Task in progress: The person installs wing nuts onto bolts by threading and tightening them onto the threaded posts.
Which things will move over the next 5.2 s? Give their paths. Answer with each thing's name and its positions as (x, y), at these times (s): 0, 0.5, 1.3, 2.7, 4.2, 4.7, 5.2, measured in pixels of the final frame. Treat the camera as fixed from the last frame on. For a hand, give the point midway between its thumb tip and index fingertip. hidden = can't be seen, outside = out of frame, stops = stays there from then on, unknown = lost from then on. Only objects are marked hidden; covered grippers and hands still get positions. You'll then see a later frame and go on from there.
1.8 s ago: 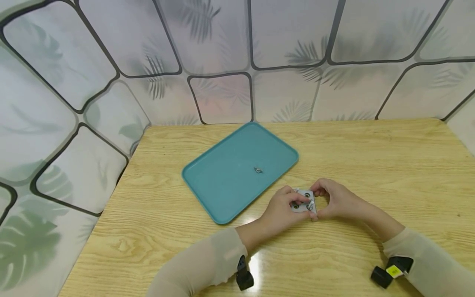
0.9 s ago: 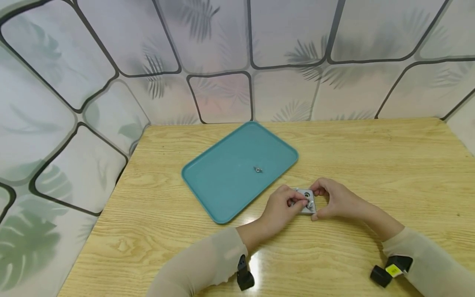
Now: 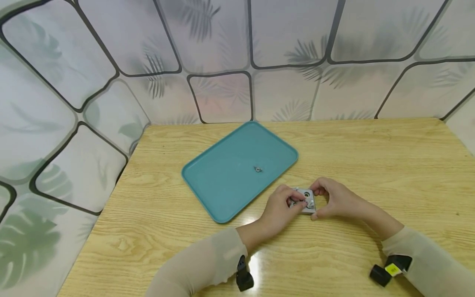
left hand: (305, 202) (305, 200) (311, 205) (304, 198) (259, 163) (255, 170) (257, 170)

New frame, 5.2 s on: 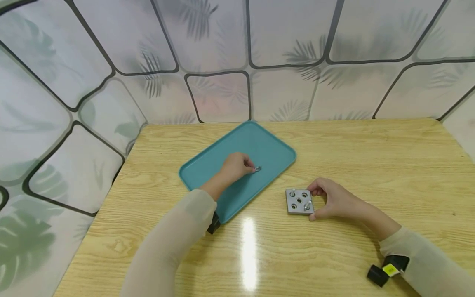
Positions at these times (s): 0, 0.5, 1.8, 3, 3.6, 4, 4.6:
silver wing nut: (258, 168) (262, 166) (294, 189) stops
left hand: (255, 170) (259, 168) (289, 191) (290, 188) (288, 188) stops

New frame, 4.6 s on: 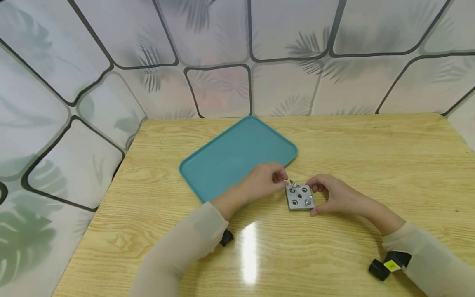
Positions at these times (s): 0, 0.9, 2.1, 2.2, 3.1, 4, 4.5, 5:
left hand: (287, 182) (297, 187) (290, 182) (290, 181) (296, 185) (297, 183) (290, 181) (297, 185)

